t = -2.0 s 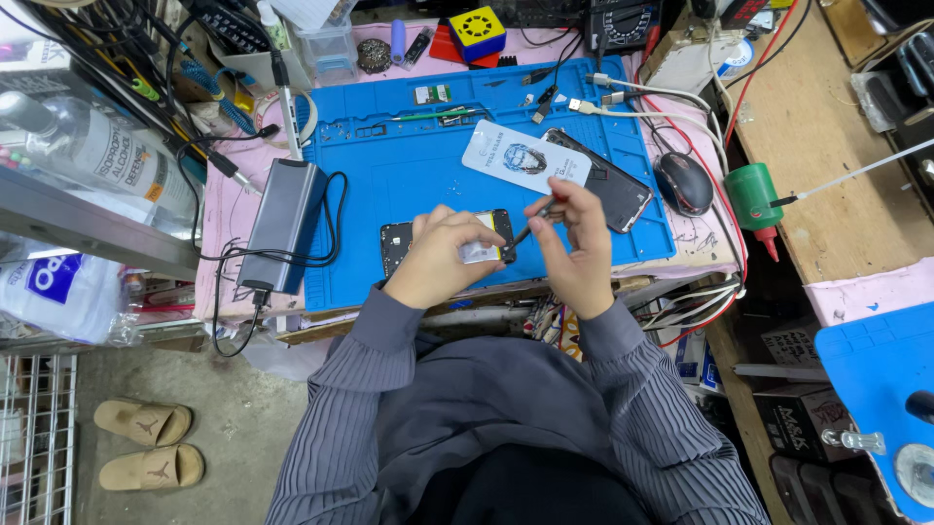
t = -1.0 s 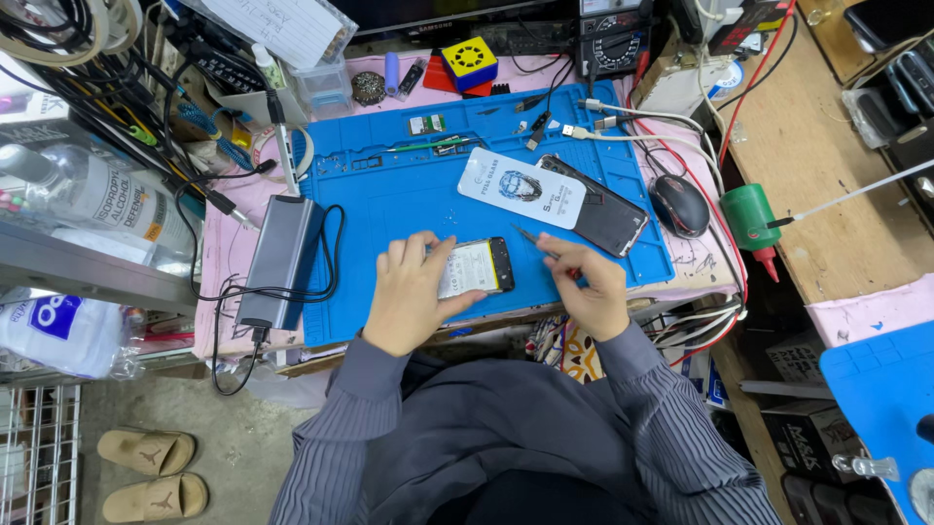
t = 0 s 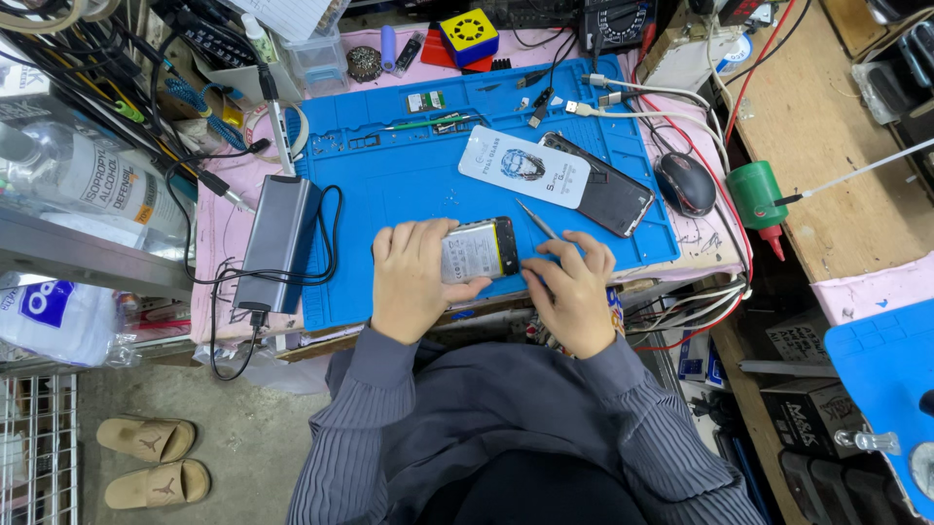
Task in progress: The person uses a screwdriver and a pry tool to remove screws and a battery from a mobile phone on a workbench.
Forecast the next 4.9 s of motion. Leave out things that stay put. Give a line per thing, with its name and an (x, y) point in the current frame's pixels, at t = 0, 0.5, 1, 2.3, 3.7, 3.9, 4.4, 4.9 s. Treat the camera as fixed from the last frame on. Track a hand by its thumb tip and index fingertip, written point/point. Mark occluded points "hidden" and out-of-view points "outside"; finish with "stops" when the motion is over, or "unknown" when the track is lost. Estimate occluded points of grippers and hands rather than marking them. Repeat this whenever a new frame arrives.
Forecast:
right hand: (527, 276)/(526, 264) (521, 275)/(521, 265) (525, 282)/(521, 271) (524, 263)/(520, 248) (511, 262)/(522, 236) (510, 262)/(523, 238) (507, 254)/(521, 229) (516, 254)/(525, 220)

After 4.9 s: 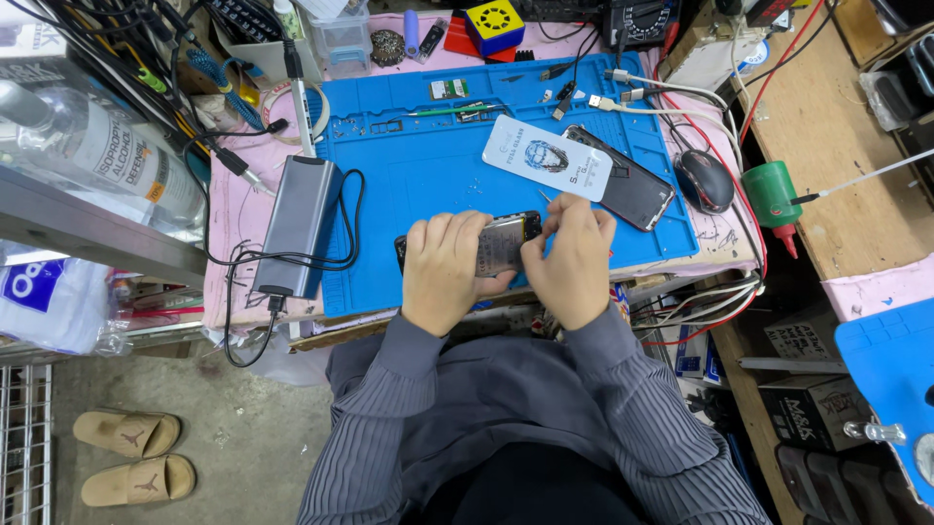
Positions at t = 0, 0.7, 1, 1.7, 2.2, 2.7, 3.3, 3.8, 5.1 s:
red-capped precision screwdriver: (569, 217) (569, 217) (569, 217) (569, 217) (569, 217) (569, 217) (579, 225) (577, 221) (644, 212)
small black phone speaker module: (533, 233) hidden hidden (559, 223) (551, 232) (481, 205) (456, 190) stops
left hand: (510, 270)/(482, 218) (505, 268)/(484, 220) (506, 272)/(483, 218) (509, 270)/(482, 215) (509, 267)/(495, 225) (463, 226)/(455, 222) (467, 230)/(457, 204) (500, 272)/(473, 215) (506, 266)/(477, 213)
right hand: (538, 242)/(551, 207) (524, 229)/(535, 198) (518, 228)/(526, 191) (560, 210)/(562, 181) (569, 228)/(564, 209) (583, 225)/(584, 212) (578, 240)/(583, 226) (582, 235)/(583, 221) (669, 212)/(700, 179)

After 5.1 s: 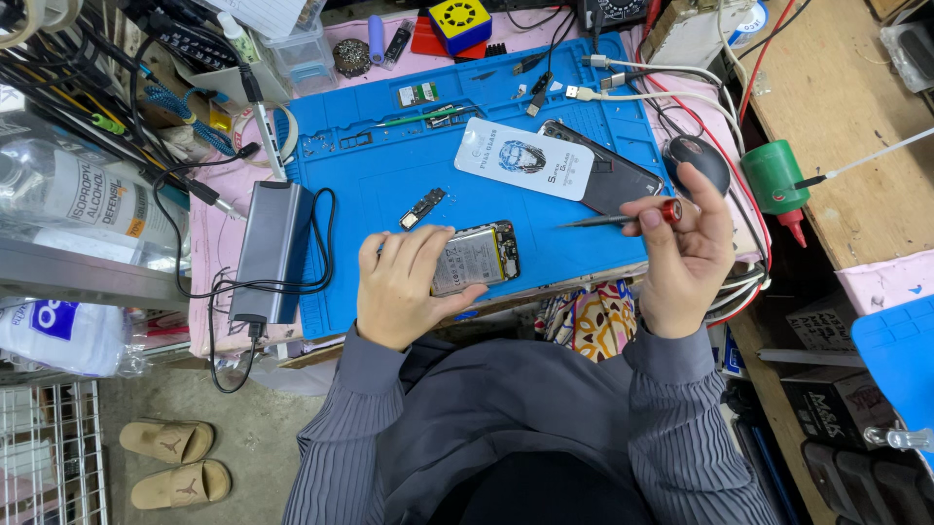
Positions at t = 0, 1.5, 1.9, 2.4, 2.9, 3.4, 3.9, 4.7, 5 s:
red-capped precision screwdriver: (619, 219) (566, 224) (558, 222) (561, 222) (564, 220) (557, 206) (527, 217) (538, 218) (538, 218)
small black phone speaker module: (422, 209) (422, 209) (422, 209) (422, 209) (418, 219) (416, 232) (434, 248) (455, 244) (556, 216)
left hand: (482, 281)/(444, 231) (476, 280)/(441, 214) (474, 282)/(435, 215) (414, 228)/(397, 209) (392, 228)/(387, 219) (388, 236)/(388, 229) (407, 251)/(398, 244) (399, 262)/(381, 288) (399, 262)/(378, 281)
right hand: (648, 215)/(680, 177) (558, 227)/(610, 183) (551, 223)/(593, 178) (554, 223)/(593, 179) (560, 221)/(603, 177) (547, 222)/(554, 187) (499, 232)/(490, 214) (474, 251)/(461, 233) (560, 225)/(574, 215)

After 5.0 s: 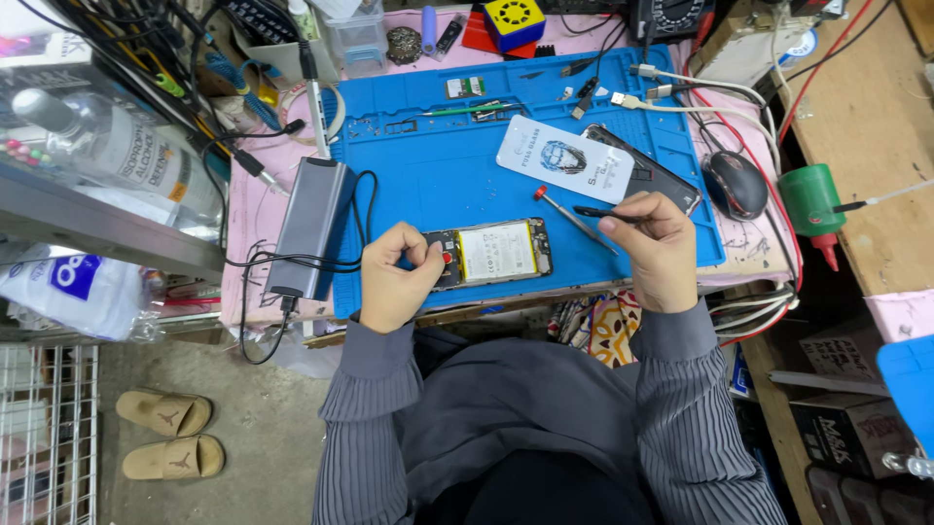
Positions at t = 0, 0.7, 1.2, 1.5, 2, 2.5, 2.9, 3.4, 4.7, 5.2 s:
small black phone speaker module: (601, 214) (552, 242) stops
left hand: (441, 247)/(419, 263) (456, 244)/(437, 256) (475, 254)/(449, 267) (474, 255)/(449, 266) (536, 293)/(540, 269) (535, 295)/(538, 263) (535, 295)/(539, 259) (536, 291)/(539, 257) (544, 291)/(533, 259) (544, 290)/(545, 262)
right hand: (604, 224)/(619, 215) (557, 237)/(556, 220) (549, 237)/(543, 212) (546, 238)/(539, 214) (544, 245)/(540, 222) (543, 242)/(540, 221) (542, 242)/(537, 220) (552, 246)/(534, 212) (553, 243)/(545, 220) (547, 240)/(537, 218)

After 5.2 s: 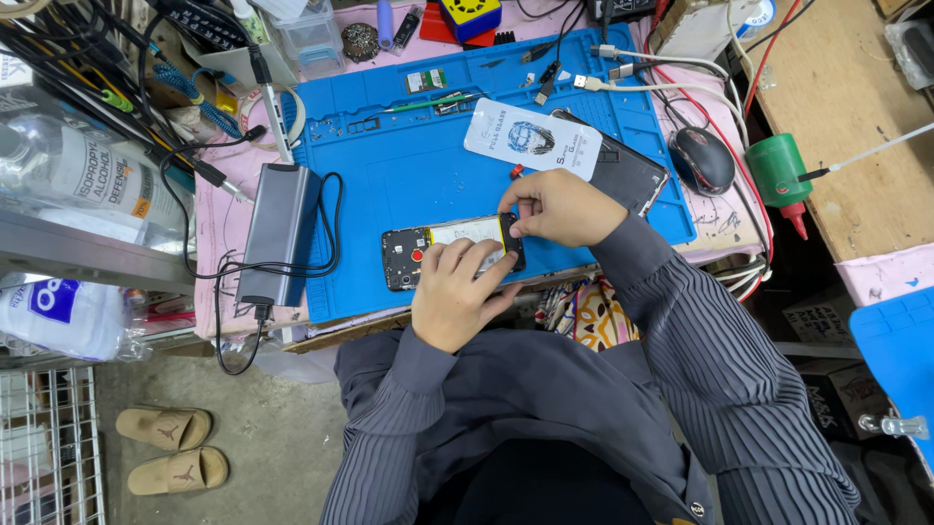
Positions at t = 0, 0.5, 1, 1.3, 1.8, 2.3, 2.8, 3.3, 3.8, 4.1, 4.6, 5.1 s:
left hand: (515, 286)/(512, 258) (514, 286)/(514, 258) (513, 285)/(510, 258) (515, 287)/(512, 260) (514, 287)/(513, 260) (512, 289)/(511, 262) (515, 292)/(511, 260) (513, 288)/(492, 229) (504, 278)/(506, 252) (508, 278)/(509, 253) (509, 271)/(492, 219) (509, 273)/(491, 219)
right hand: (516, 235)/(505, 214) (515, 228)/(507, 212) (516, 226)/(508, 200) (513, 215)/(515, 214) (506, 214)/(517, 215) (518, 189)/(520, 206) (527, 215)/(510, 215) (520, 241)/(507, 220) (512, 243)/(509, 227) (521, 291)/(513, 271) (524, 272)/(520, 260) (538, 281)/(516, 258)

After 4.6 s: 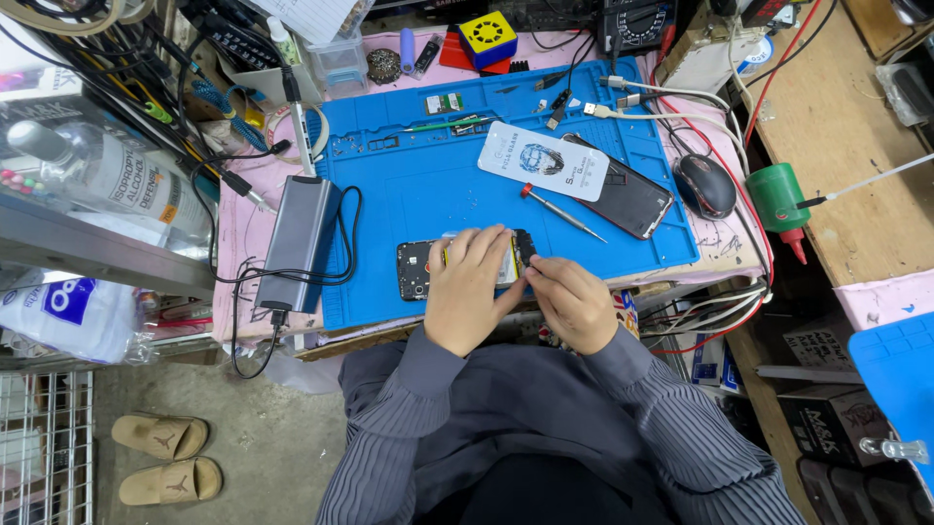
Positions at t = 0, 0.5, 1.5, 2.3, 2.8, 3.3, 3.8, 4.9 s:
left hand: (519, 282)/(505, 231) (519, 283)/(504, 231) (520, 295)/(514, 233) (519, 289)/(522, 230) (516, 310)/(521, 234) (512, 305)/(520, 234) (529, 281)/(514, 232) (533, 300)/(500, 231)
right hand: (534, 283)/(531, 271) (547, 292)/(527, 269) (536, 287)/(521, 271) (542, 296)/(522, 277) (539, 291)/(526, 276) (531, 282)/(527, 275) (529, 258)/(521, 226) (544, 257)/(539, 228)

